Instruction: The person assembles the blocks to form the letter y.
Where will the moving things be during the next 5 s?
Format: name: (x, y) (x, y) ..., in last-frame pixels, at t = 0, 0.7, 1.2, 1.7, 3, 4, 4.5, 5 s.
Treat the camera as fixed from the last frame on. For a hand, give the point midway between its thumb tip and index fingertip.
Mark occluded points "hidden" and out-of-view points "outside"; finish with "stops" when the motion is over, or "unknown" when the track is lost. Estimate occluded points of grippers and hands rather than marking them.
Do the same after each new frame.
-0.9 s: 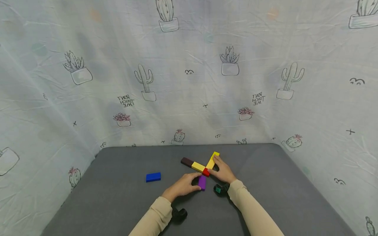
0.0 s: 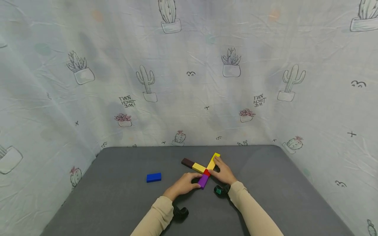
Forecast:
left hand: (201, 182) (201, 182) (201, 183) (196, 182) (150, 175) (151, 178) (151, 176) (155, 175)
right hand: (210, 165) (209, 170) (206, 175) stops

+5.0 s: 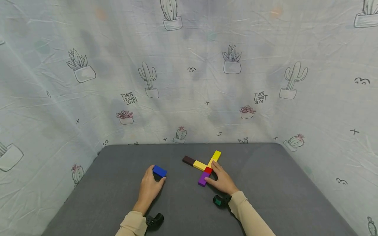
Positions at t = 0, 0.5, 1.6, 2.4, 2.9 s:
blue block: (159, 172) (168, 174) (190, 191) (198, 194) (199, 191)
left hand: (157, 173) (164, 175) (189, 192) (196, 193) (195, 191)

